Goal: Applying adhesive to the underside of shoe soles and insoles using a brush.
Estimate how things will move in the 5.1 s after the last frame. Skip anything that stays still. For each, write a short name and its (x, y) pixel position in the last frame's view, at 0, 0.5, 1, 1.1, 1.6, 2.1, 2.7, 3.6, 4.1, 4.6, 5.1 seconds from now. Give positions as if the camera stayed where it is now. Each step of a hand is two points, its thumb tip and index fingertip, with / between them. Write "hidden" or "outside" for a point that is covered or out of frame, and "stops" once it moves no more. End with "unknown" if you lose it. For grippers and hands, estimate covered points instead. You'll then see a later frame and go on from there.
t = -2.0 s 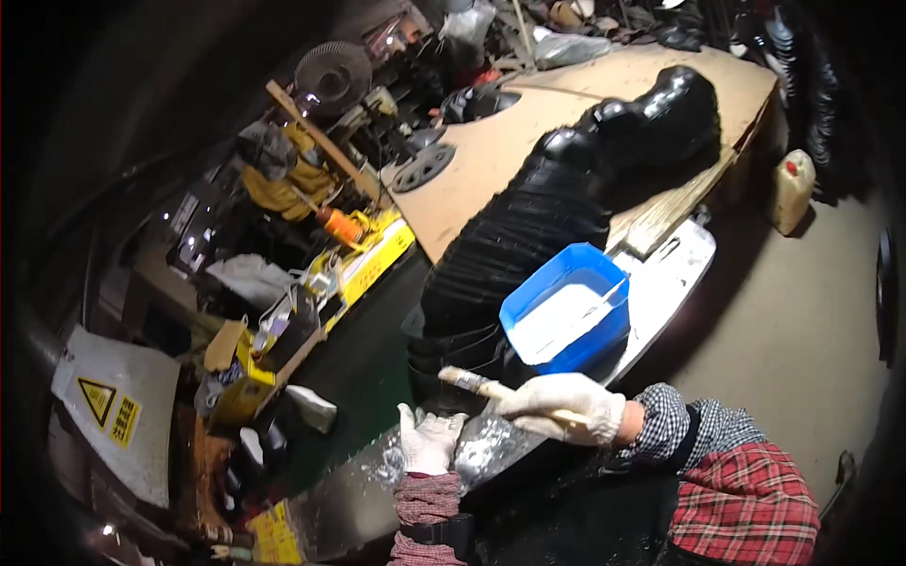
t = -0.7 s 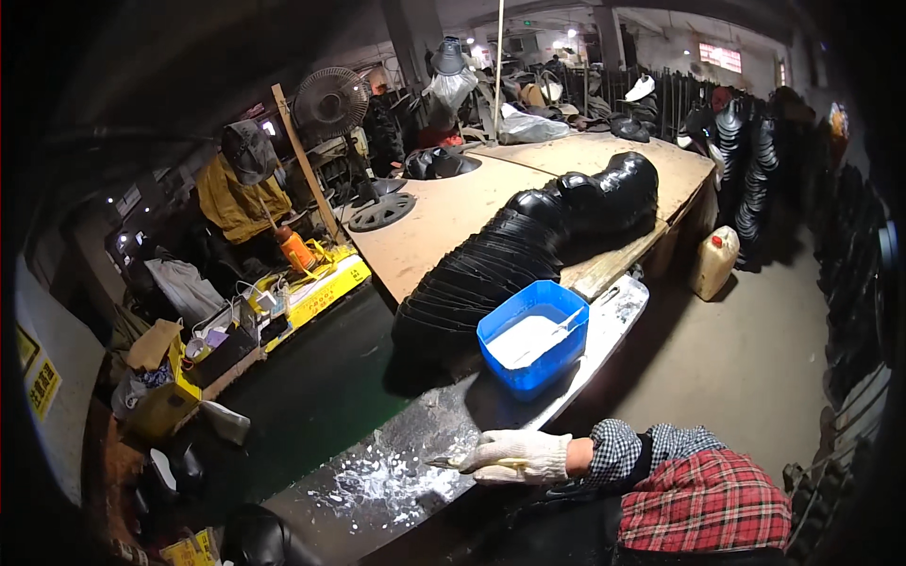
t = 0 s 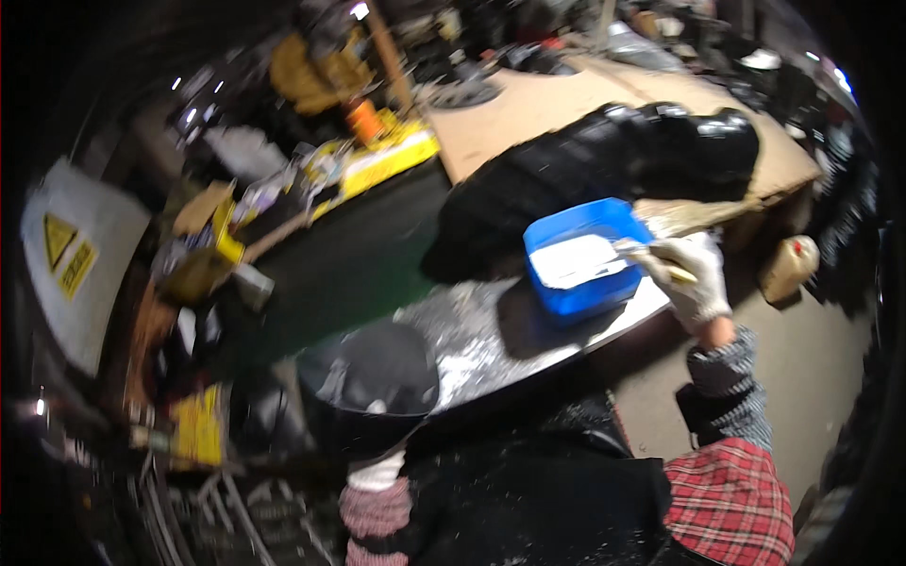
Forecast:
wooden-handled glue brush: (654, 263) (446, 317) (366, 486) (442, 430) (465, 314) (483, 379) (452, 411) (631, 226) (485, 363) (403, 402) (416, 422)
black leather shoe upper: (371, 385) (378, 409) (382, 366) (381, 367) (367, 406) (268, 310) stops
green shoe last with white insole: hidden hidden hidden hidden hidden hidden (207, 541) (368, 410) (390, 431) (407, 433) (385, 434)
left hand: (388, 412)/(388, 405) (396, 425)/(404, 411) (405, 408)/(407, 409) (383, 394)/(390, 404) (376, 417)/(382, 409) (306, 327)/(316, 317) (222, 532)/(214, 548) (331, 468)/(362, 439) (369, 468)/(418, 452) (392, 470)/(432, 449) (376, 460)/(414, 444)
right hand: (643, 255)/(647, 249) (462, 334)/(456, 325) (384, 498)/(363, 475) (454, 435)/(459, 431) (495, 330)/(480, 313) (503, 387)/(494, 369) (463, 413)/(459, 403) (628, 219)/(635, 223) (514, 354)/(505, 343) (415, 396)/(414, 390) (417, 425)/(424, 423)

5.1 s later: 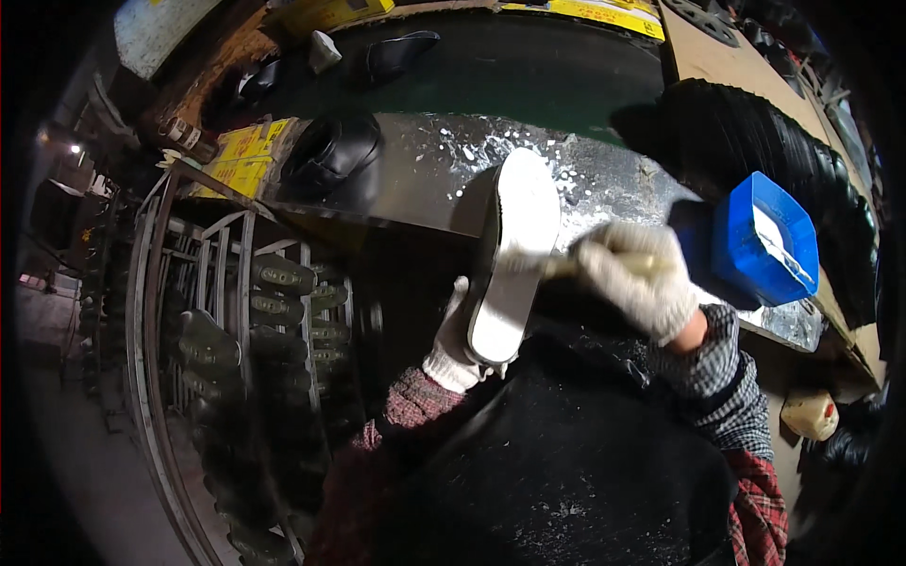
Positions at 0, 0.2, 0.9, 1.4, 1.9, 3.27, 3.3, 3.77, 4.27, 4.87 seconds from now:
wooden-handled glue brush: (573, 265) (588, 343) (558, 267) (645, 251) (796, 250) (535, 331) (562, 337) (694, 192) (651, 255) (608, 269)
black leather shoe upper: (331, 158) (331, 158) (331, 158) (331, 158) (279, 149) (534, 182) (526, 187) (502, 197) (416, 41) (416, 41)
green shoe last with white insole: (512, 255) (507, 261) (478, 281) (342, 52) stops
green shoe last with white insole: hidden hidden hidden hidden hidden (205, 337) (205, 337) (205, 337) (205, 337) (185, 343)
left hand: (452, 276)/(515, 284) (449, 282)/(516, 280) (426, 304)/(478, 299) (317, 136)/(289, 118) (269, 182)/(282, 159) (499, 222)/(497, 229) (492, 214)/(488, 221) (512, 228)/(524, 208) (452, 90)/(460, 87) (201, 326)/(192, 350)
right hand: (578, 270)/(576, 271) (600, 361)/(593, 341) (567, 279)/(553, 259) (646, 285)/(645, 260) (806, 247)/(805, 248) (556, 392)/(530, 337) (584, 361)/(563, 320) (710, 209)/(705, 191) (666, 265)/(667, 250) (620, 267)/(618, 257)

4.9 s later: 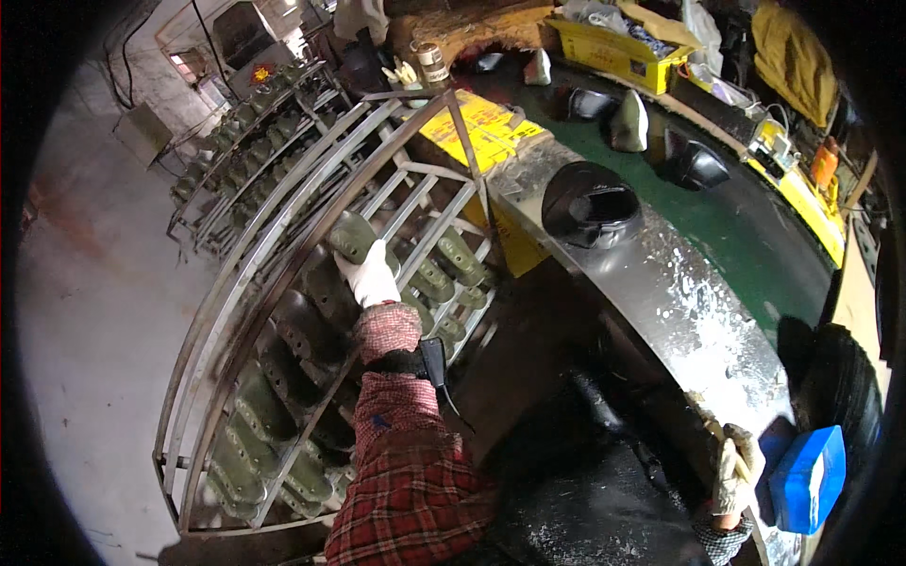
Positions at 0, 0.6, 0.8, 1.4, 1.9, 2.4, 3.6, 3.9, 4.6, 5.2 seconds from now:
wooden-handled glue brush: (719, 436) (828, 497) (821, 508) (762, 380) (726, 442) (711, 481) (726, 367) (757, 435) hidden (767, 417)
black leather shoe upper: (590, 205) (590, 205) (590, 205) (590, 205) (590, 205) (590, 205) (590, 205) (613, 217) (649, 315) (662, 338)
green shoe last with white insole: (353, 241) (701, 361) (716, 389) (674, 389) (679, 394) (685, 395) (723, 279) (744, 187) stops
left hand: (372, 238)/(340, 246) (617, 340)/(654, 354) (641, 372)/(665, 396) (601, 377)/(631, 430) (606, 377)/(642, 406) (625, 378)/(654, 403) (663, 272)/(680, 290) (645, 201)/(641, 175) (641, 346)/(646, 337) (669, 376)/(660, 384)
right hand: (729, 440)/(729, 431) (833, 494)/(830, 496) (826, 504)/(821, 508) (766, 381)/(761, 374) (724, 440)/(725, 427) (719, 503)/(720, 477) (720, 382)/(721, 362) (749, 453)/(763, 434) unknown

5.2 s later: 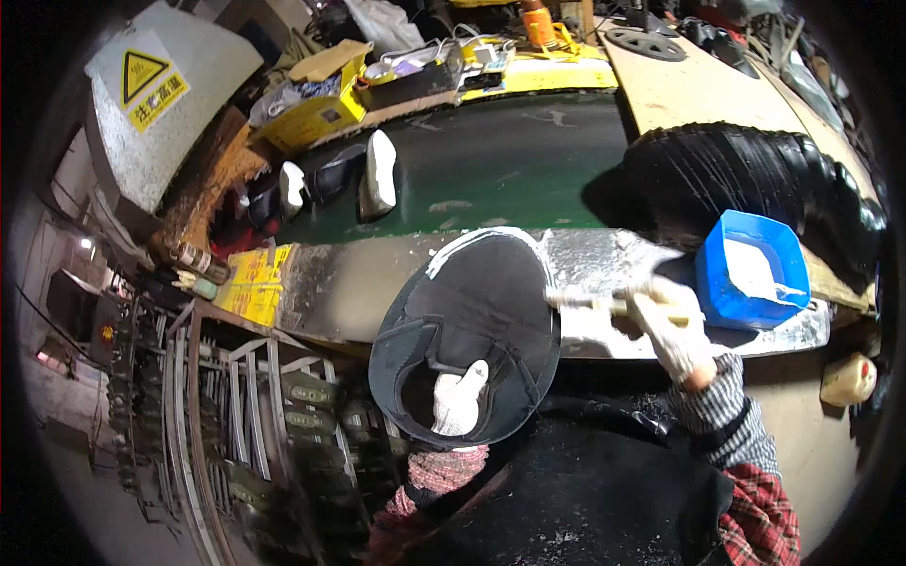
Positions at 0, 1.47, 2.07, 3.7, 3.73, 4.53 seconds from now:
wooden-handled glue brush: (616, 306) (615, 360) (585, 362) (614, 349) (567, 358) (517, 433)
black leather shoe upper: (464, 337) (477, 263) (363, 179) stops
green shoe last with white insole: hidden (272, 479) (232, 468) (477, 363) (479, 363) (496, 359)
left hand: (494, 361)/(492, 374) (490, 306)/(483, 274) (266, 472)/(250, 474) (425, 403)/(486, 401) (425, 403)/(484, 393) (444, 395)/(497, 382)
right hand: (635, 298)/(624, 295) (629, 369)/(621, 355) (599, 371)/(592, 359) (650, 351)/(645, 329) (578, 369)/(572, 346) (507, 440)/(507, 426)

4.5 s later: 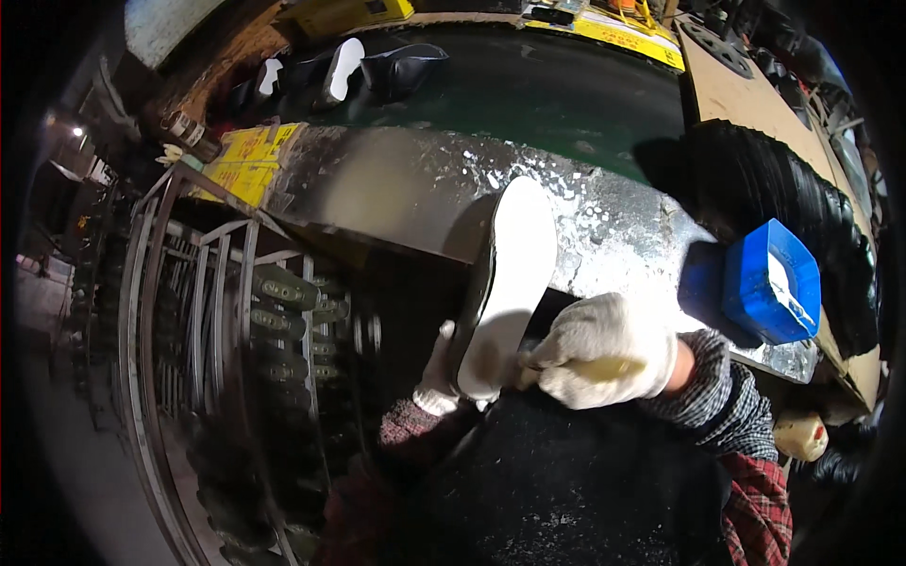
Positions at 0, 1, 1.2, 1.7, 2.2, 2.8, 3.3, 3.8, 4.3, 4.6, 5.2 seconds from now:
wooden-handled glue brush: (559, 371) (562, 260) (673, 281) (794, 333) (802, 345) (813, 293) (809, 323) (804, 329) (665, 218) (699, 249) (692, 301)
black leather shoe upper: hidden hidden hidden hidden (741, 150) (335, 136) (505, 93) (571, 216) (576, 273) (561, 235) (603, 232)
small bunch of black shoe uppers: hidden hidden hidden hidden (696, 158) (321, 160) stops
green shoe last with white insole: (507, 287) (474, 260) (451, 171) (405, 53) stops
left hand: (443, 314)/(505, 312) (392, 300)/(465, 322) (379, 199)/(422, 221) (631, 93)/(643, 119) (678, 116)/(684, 141) (363, 164)/(344, 149) (462, 236)/(452, 213) (493, 179)/(502, 160) (536, 308)/(537, 296) (530, 269)/(536, 282) (536, 231)/(540, 239)
right hand: (549, 377)/(547, 360) (592, 274)/(583, 249) (675, 308)/(678, 280) (801, 364)/(801, 348) (810, 373)/(811, 355) (821, 289)/(818, 291) (819, 325)/(815, 327) (804, 326)/(809, 316) (671, 252)/(672, 211) (720, 251)/(706, 247) (699, 309)/(692, 297)

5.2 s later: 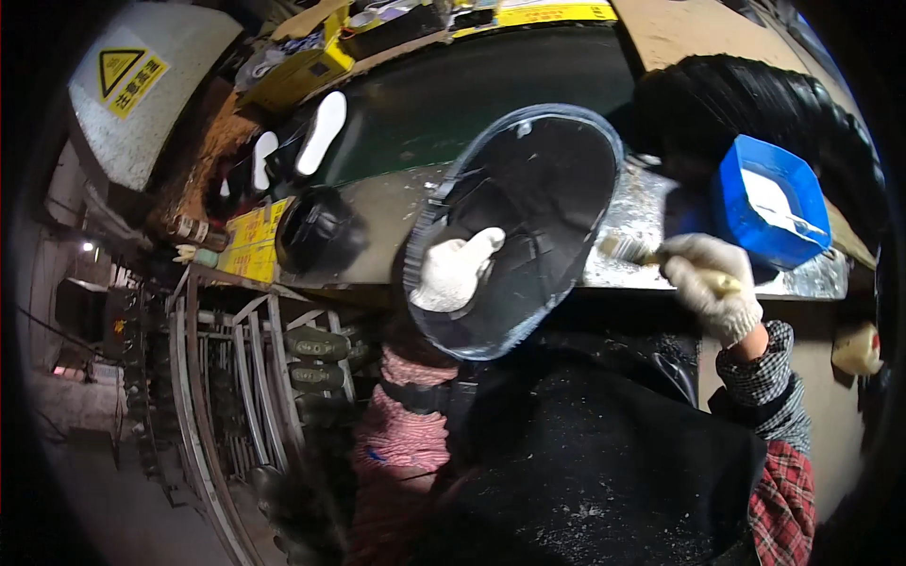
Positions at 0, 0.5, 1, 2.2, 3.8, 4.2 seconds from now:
wooden-handled glue brush: (662, 260) (665, 227) (647, 282) (823, 175) (510, 283) (549, 376)
black leather shoe upper: (512, 232) (505, 277) (313, 159) stops
green shoe last with white insole: hidden hidden (261, 496) (411, 330) (479, 308) (489, 305)
left hand: (496, 240)/(503, 247) (495, 308)/(507, 301) (424, 163)/(425, 171) (384, 339)/(444, 299) (444, 342)/(495, 329) (440, 346)/(495, 330)
right hand: (670, 267)/(664, 256) (678, 259)/(677, 225) (665, 297)/(666, 280) (852, 195)/(846, 170) (527, 312)/(518, 305) (577, 375)/(560, 356)

